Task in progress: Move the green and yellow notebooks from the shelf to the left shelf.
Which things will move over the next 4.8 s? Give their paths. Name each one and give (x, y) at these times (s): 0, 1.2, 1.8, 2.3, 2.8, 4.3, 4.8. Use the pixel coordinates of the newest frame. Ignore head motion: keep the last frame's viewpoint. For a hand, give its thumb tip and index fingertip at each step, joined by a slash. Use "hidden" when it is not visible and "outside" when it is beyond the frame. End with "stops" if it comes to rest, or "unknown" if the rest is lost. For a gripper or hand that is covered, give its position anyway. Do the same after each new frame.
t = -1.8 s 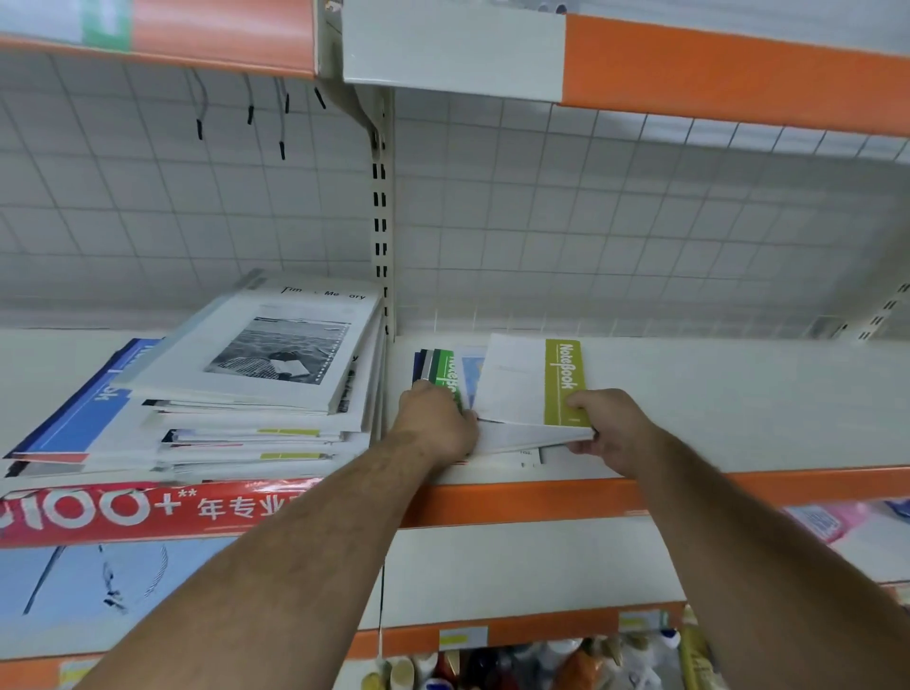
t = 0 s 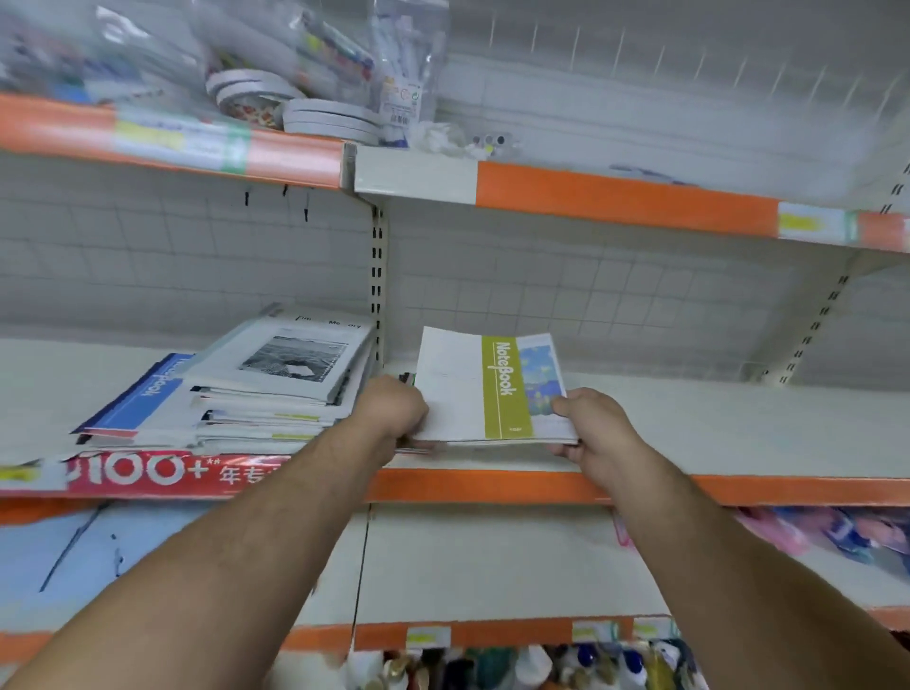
yellow-striped white notebook: (473, 387) outside outside outside outside outside outside
notebook with landscape painting cover: (537, 381) outside outside outside outside outside outside
left hand: (410, 422)/(412, 413) outside outside outside outside outside outside
right hand: (552, 406)/(555, 402) outside outside outside outside outside outside

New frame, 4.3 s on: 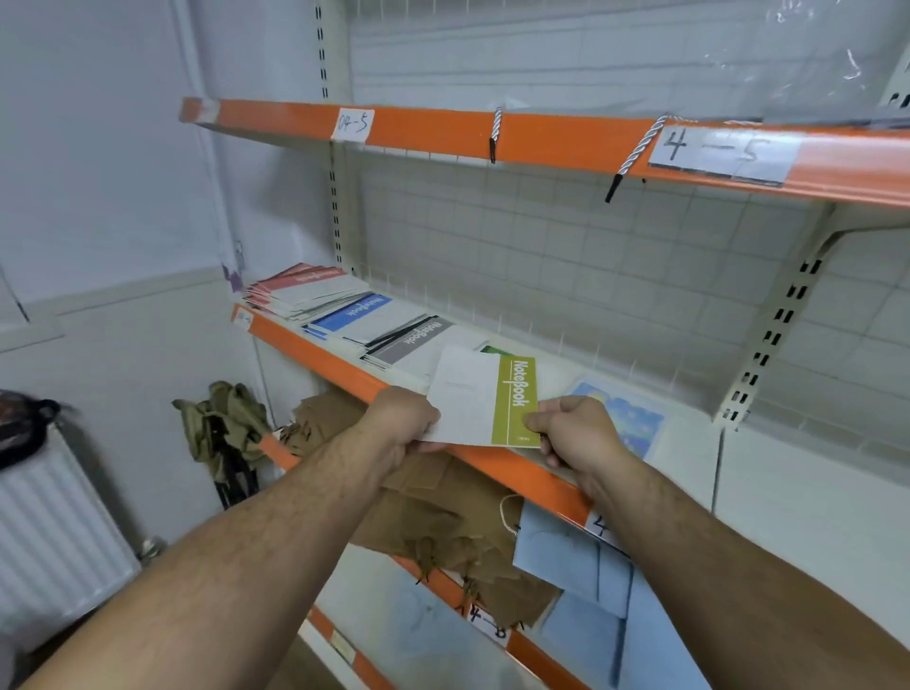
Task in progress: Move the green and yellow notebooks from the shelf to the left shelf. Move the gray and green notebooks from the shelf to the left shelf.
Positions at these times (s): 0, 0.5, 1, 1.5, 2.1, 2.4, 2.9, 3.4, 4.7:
yellow-striped white notebook: (483, 398) (401, 358) (439, 360) (549, 395) (573, 411) (641, 441) (738, 504) (735, 511) (739, 497)
left hand: (437, 421)/(434, 407) (326, 358)/(323, 349) (357, 349)/(360, 342) (467, 382)/(470, 373) (493, 392)/(495, 382) (558, 423)/(557, 421) (678, 476)/(676, 480) (692, 499)/(686, 489) (843, 576)/(836, 528)
right hand: (529, 421)/(526, 423) (400, 365)/(406, 370) (422, 360)/(424, 361) (537, 406)/(543, 406) (570, 425)/(579, 428) (657, 467)/(671, 467) (802, 546)/(808, 546) (811, 545)/(816, 544) outside

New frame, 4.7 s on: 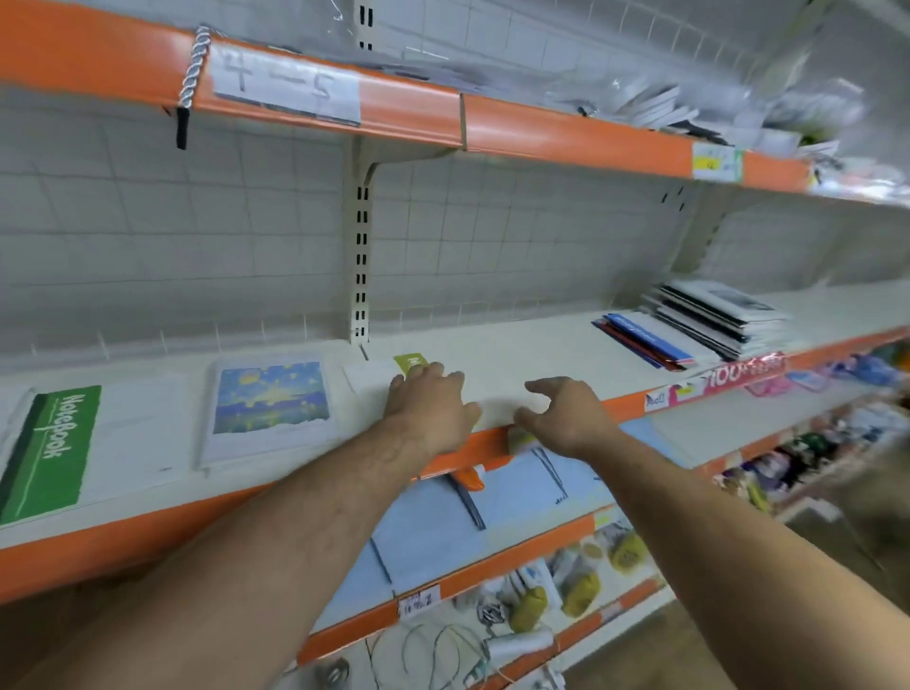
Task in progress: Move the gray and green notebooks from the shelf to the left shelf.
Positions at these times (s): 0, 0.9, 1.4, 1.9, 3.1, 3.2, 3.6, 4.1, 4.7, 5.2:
left hand: (477, 399)/(458, 373) (843, 491)/(804, 446) outside/(899, 432) (903, 387)/(873, 365) (803, 343)/(768, 331) (797, 344)/(764, 335) (798, 338)/(772, 336) (800, 337)/(765, 332) (806, 340)/(764, 321) (803, 341)/(757, 330)
right hand: (515, 410)/(528, 384) (869, 514)/(875, 480) outside outside (816, 322)/(801, 323) (806, 319)/(793, 324) (784, 324)/(804, 325) (785, 321)/(788, 322) (789, 323)/(788, 323) (787, 320)/(777, 320)

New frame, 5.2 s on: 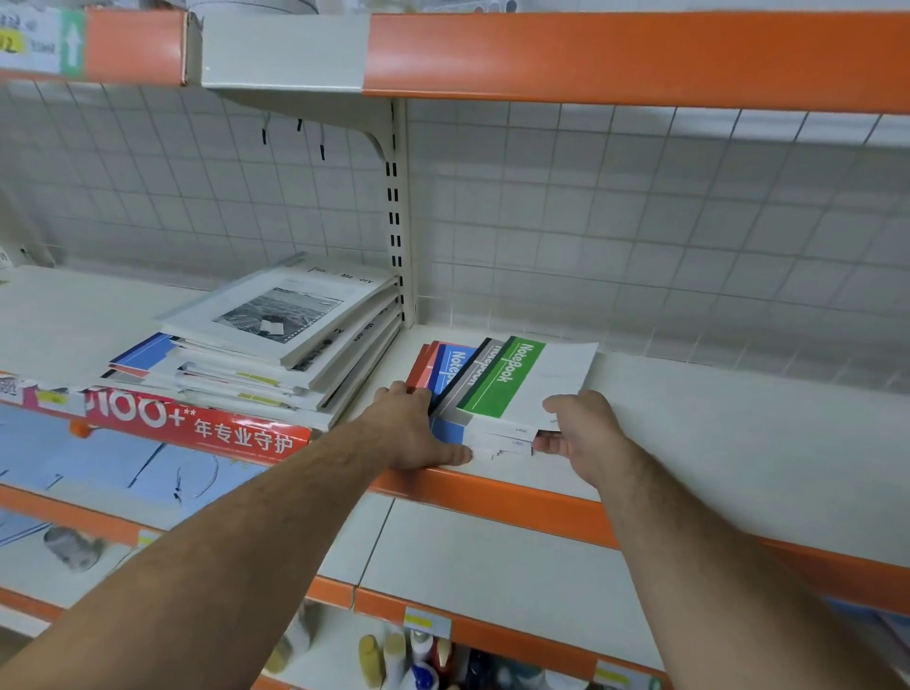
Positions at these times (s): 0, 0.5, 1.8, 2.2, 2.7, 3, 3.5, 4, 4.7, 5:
green-striped white notebook: (529, 381) (535, 383) (452, 437) (221, 463) outside outside outside outside outside outside
gray-striped white notebook: (472, 377) (479, 387) (348, 445) (46, 535) outside outside outside outside outside outside
left hand: (473, 453)/(429, 397) (465, 452)/(427, 414) (277, 495)/(299, 486) outside outside outside outside outside outside outside
right hand: (547, 410)/(542, 405) (553, 420)/(545, 404) (484, 496)/(476, 489) (234, 523)/(219, 515) outside outside outside outside outside outside

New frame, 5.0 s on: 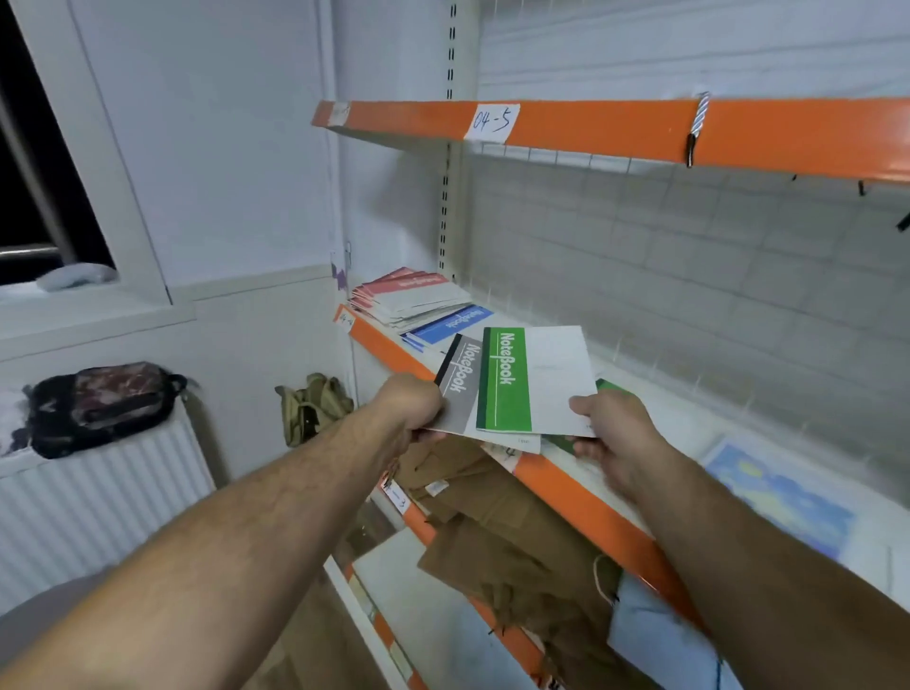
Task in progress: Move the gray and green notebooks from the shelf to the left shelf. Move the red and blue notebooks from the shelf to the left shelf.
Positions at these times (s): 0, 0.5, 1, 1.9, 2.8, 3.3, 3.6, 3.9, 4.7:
green-striped white notebook: (536, 380) (590, 360) (591, 382) (621, 407) (622, 438) (623, 430) (623, 430) (623, 430) hidden
gray-striped white notebook: (464, 387) (490, 328) (455, 315) (465, 322) (488, 341) (488, 341) (488, 341) (488, 341) hidden
left hand: (434, 405)/(445, 402) (488, 354)/(493, 356) (486, 350)/(488, 344) (533, 355)/(544, 347) (559, 384)/(558, 363) (653, 429)/(669, 395) (713, 514)/(754, 478) outside unknown
right hand: (572, 406)/(564, 401) (608, 377)/(601, 376) (591, 386)/(587, 385) (618, 416)/(615, 415) (647, 444)/(664, 449) (671, 456)/(737, 450) (728, 559)/(846, 577) outside unknown

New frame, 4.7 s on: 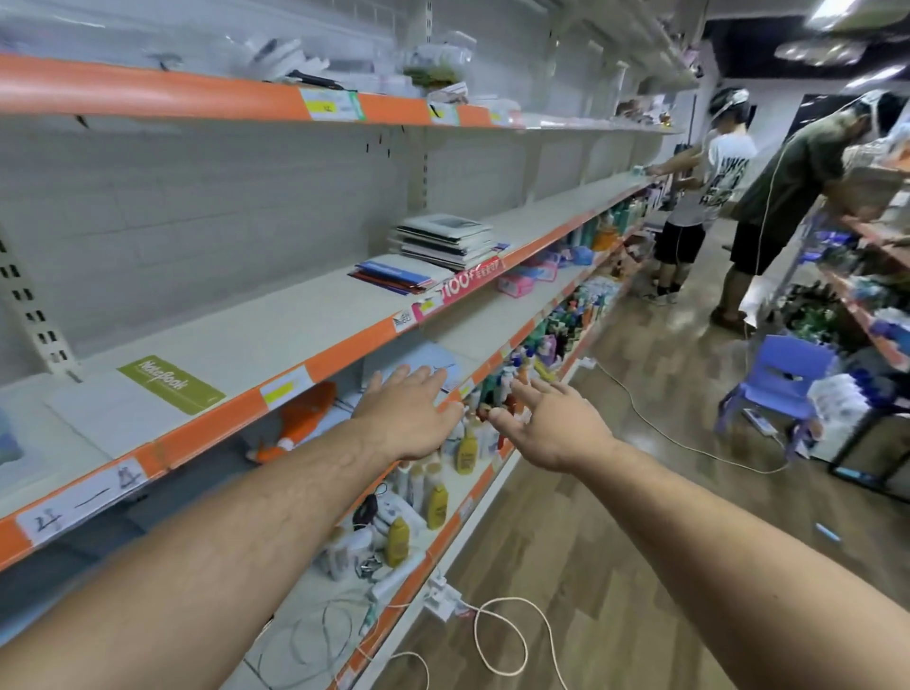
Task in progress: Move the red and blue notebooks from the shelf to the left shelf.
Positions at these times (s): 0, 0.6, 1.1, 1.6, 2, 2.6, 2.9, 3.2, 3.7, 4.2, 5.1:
left hand: (459, 397)/(443, 363) (533, 322)/(521, 302) (561, 285)/(551, 271) (573, 257)/(555, 248) (548, 246)/(533, 243) (514, 235)/(508, 245) (508, 244)/(504, 250) (506, 242)/(496, 246) (504, 246)/(489, 240) (508, 244)/(486, 239) (512, 245)/(487, 244)
right hand: (486, 408)/(510, 376) (547, 329)/(563, 319) (570, 286)/(582, 284) (582, 258)/(578, 251) (557, 247)/(553, 241) (523, 232)/(519, 230) (508, 229)/(509, 234) (509, 236)/(514, 234) (509, 236)/(509, 236) stops

